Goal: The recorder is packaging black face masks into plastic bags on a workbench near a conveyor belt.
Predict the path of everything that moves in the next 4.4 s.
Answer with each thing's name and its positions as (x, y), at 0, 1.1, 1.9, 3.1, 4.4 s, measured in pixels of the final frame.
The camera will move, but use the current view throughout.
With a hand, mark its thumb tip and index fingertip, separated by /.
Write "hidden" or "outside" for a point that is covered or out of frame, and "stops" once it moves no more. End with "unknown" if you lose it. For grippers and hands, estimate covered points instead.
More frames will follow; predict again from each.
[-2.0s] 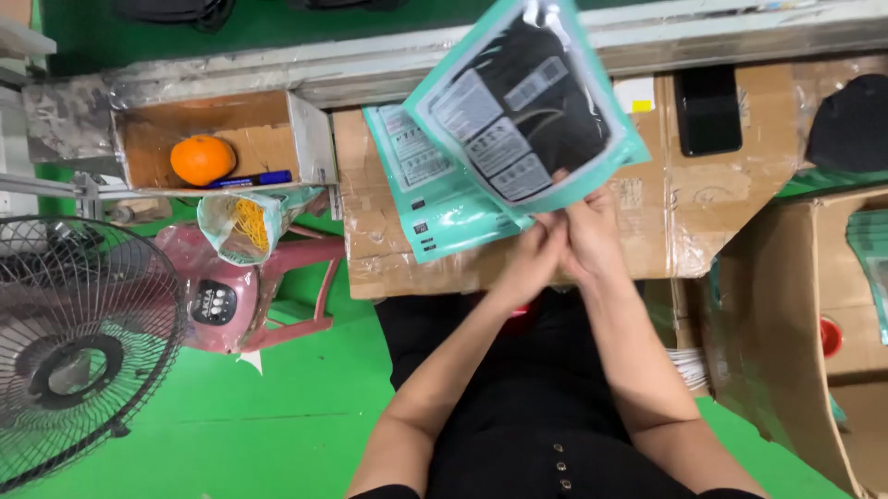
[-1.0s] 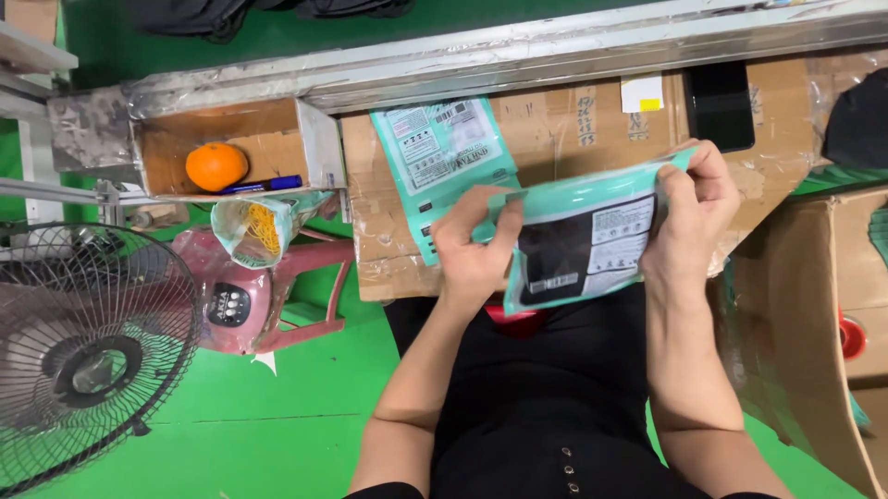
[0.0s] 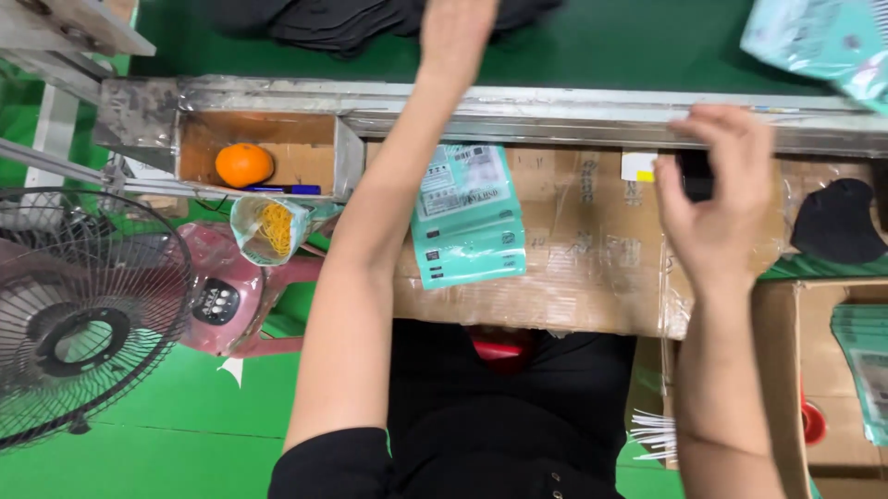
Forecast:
teal plastic mask bag: (465, 191) (465, 191) (465, 191) (502, 174) (583, 233)
stack of black face masks: (493, 14) (620, 256) (628, 244) (547, 245) (578, 237)
left hand: (481, 7)/outside (604, 290)/(589, 205) (600, 267)/(587, 211) (529, 259)/(525, 255) (558, 235)/(556, 217)
right hand: (665, 156)/(679, 126) (599, 286)/(683, 213) (637, 258)/(642, 237) (559, 232)/(570, 219) (627, 237)/(640, 219)

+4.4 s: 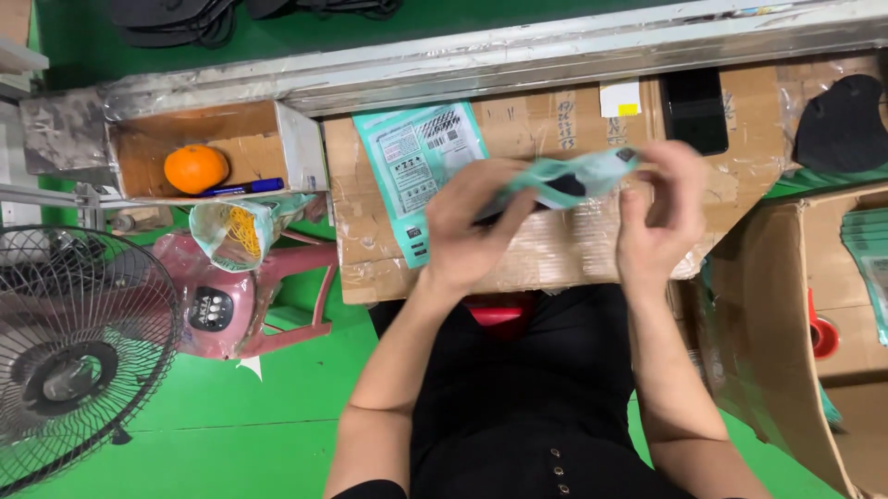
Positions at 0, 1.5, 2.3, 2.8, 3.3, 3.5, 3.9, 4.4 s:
teal plastic mask bag: (558, 184) outside hidden hidden hidden hidden hidden hidden
stack of black face masks: hidden outside (618, 206) (611, 189) (623, 190) (622, 193) (613, 197) (625, 187)
left hand: (531, 190)/(526, 169) outside (591, 242)/(575, 143) (597, 230)/(563, 128) (588, 220)/(585, 161) (593, 228)/(580, 149) (596, 239)/(572, 151) (553, 217)/(536, 168)
right hand: (610, 179)/(623, 158) (596, 67)/outside (598, 215)/(631, 156) (608, 209)/(670, 139) (617, 203)/(681, 137) (599, 226)/(691, 136) (582, 229)/(650, 147) (646, 203)/(657, 176)

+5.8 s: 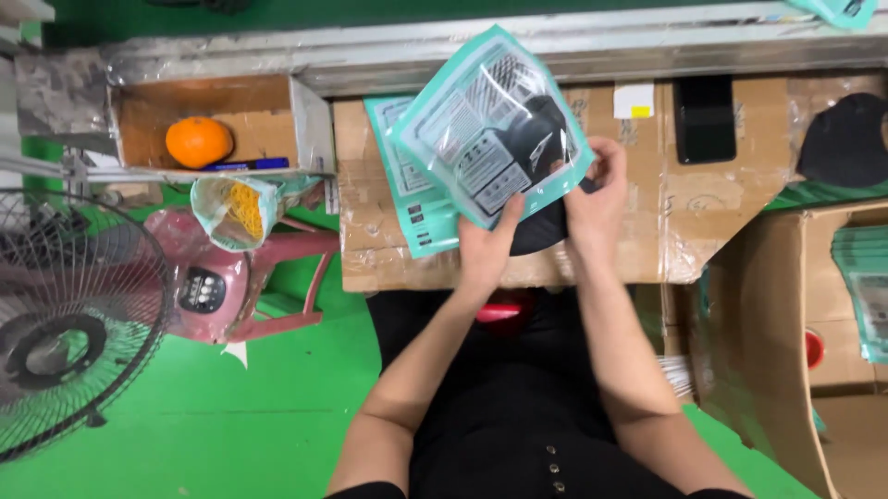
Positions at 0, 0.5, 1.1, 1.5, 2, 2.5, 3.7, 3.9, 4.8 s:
teal plastic mask bag: (490, 128) (534, 122) (573, 198) (580, 216) (569, 190) outside hidden hidden hidden
stack of black face masks: (544, 173) (541, 115) (562, 211) (563, 239) (548, 216) hidden hidden hidden hidden
stack of black face masks: hidden hidden hidden hidden hidden hidden (619, 197) (603, 179) (603, 191)
left hand: (515, 197)/(505, 179) (577, 260)/(582, 249) (508, 197)/(506, 182) (521, 208)/(514, 197) (528, 181)/(517, 162) unknown
right hand: (554, 168)/(576, 147) (575, 185)/(577, 181) (634, 179)/(645, 166) (641, 177)/(643, 181) (593, 174)/(605, 164) (596, 116)/(622, 64) (604, 220)/(641, 175) (637, 200)/(653, 192) (711, 208)/(693, 183)

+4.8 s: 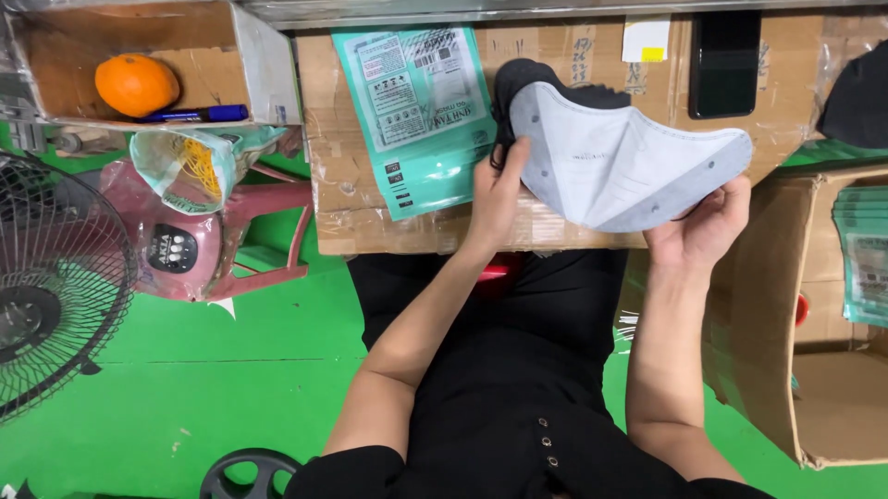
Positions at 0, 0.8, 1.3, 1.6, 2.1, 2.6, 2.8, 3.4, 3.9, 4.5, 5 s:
teal plastic mask bag: (413, 105) (413, 105) (413, 105) (413, 105) (439, 99) (413, 92) (425, 106) (516, 85) (500, 71) (496, 207) (528, 212)
stack of black face masks: (604, 146) (601, 141) (608, 161) (617, 147) (767, 169) (487, 168) (496, 187) (531, 175) (516, 86) (509, 215) (519, 228)
left hand: (523, 143)/(531, 164) (524, 153)/(539, 174) (581, 186)/(582, 119) (596, 182)/(576, 103) (456, 147)/(461, 131) (450, 145)/(444, 130) (453, 149)/(452, 139) (480, 168)/(471, 136) (520, 157)/(509, 128) (522, 210)/(532, 175) (437, 176)/(439, 152)
right hand: (727, 165)/(708, 135) (694, 161)/(672, 141) (600, 176)/(653, 114) (636, 151)/(638, 122) (717, 136)/(713, 138) (503, 148)/(515, 126) (507, 166)/(515, 152) (544, 153)/(571, 127) (552, 153)/(545, 139) (536, 213)/(545, 193) (608, 153)/(605, 144)

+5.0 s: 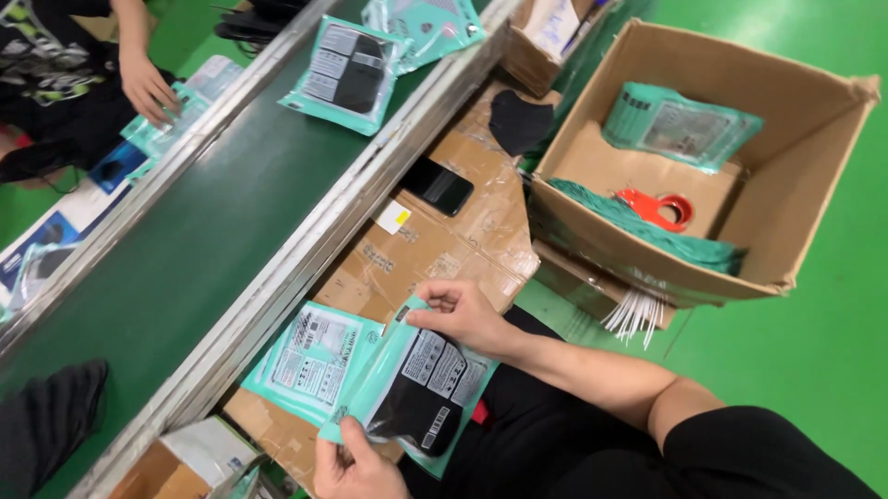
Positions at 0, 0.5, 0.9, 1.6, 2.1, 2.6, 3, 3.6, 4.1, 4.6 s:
teal plastic mask bag: (413, 385) (393, 390) (335, 175) (344, 129) hidden hidden hidden hidden hidden hidden
teal plastic mask bag: (314, 360) (314, 360) (314, 360) (314, 360) (314, 360) (314, 360) (314, 360) (298, 383) (311, 351) (326, 347)
stack of black face masks: (50, 423) (50, 423) (50, 423) (219, 311) (384, 330) (405, 327) (429, 292) (341, 405) (327, 400) (297, 372)
left hand: (350, 416)/(342, 401) (374, 398)/(368, 392) (278, 380)/(199, 378) (313, 269)/(313, 247) (461, 339)/(387, 297) (457, 333)/(407, 303) (375, 390)/(363, 377) (339, 402)/(330, 390) (343, 402)/(303, 408) (385, 375)/(381, 366)
right hand: (413, 319)/(410, 316) (396, 370)/(390, 355) (365, 209)/(366, 189) (399, 273)/(380, 234) (451, 332)/(425, 268) (454, 338)/(444, 274) (472, 273)/(468, 251) (387, 355)/(382, 348) (386, 344)/(385, 329) (401, 349)/(397, 343)

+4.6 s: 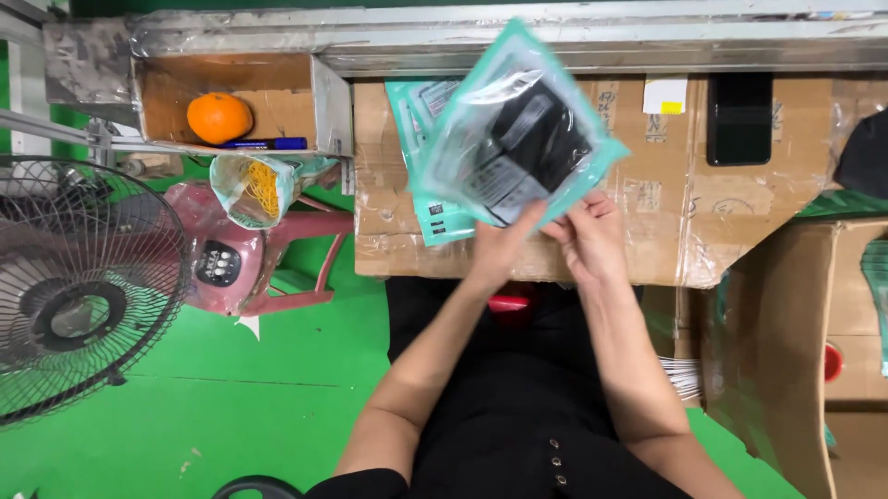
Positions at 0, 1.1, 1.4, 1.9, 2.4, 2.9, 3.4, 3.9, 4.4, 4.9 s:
teal plastic mask bag: (513, 128) (572, 229) (568, 250) (724, 104) outside hidden hidden hidden hidden hidden
teal plastic mask bag: (423, 114) (423, 114) (423, 114) (423, 114) (423, 114) (423, 114) (423, 114) (423, 114) (488, 128) (477, 133)
stack of black face masks: (534, 136) (549, 262) (541, 277) hidden hidden hidden hidden hidden hidden hidden
stack of black face masks: hidden outside outside outside (548, 1) (642, 201) (646, 216) (645, 201) (662, 175) (541, 186)
left hand: (534, 204)/(531, 191) (505, 220)/(493, 204) (525, 227)/(517, 215) (531, 77)/(514, 8) (592, 58)/(618, 34) (617, 240)/(602, 137) (611, 231)/(609, 170) (619, 230)/(607, 147) (509, 168)/(512, 151) (511, 170)/(511, 159)
right hand: (563, 197)/(562, 187) (658, 173)/(662, 170) (638, 183)/(643, 175) (738, 105)/(743, 107) (668, 114)/(726, 40) (616, 226)/(683, 157) (610, 239)/(710, 162) (627, 239)/(643, 188) (675, 192)/(699, 167) (566, 172)/(564, 161)

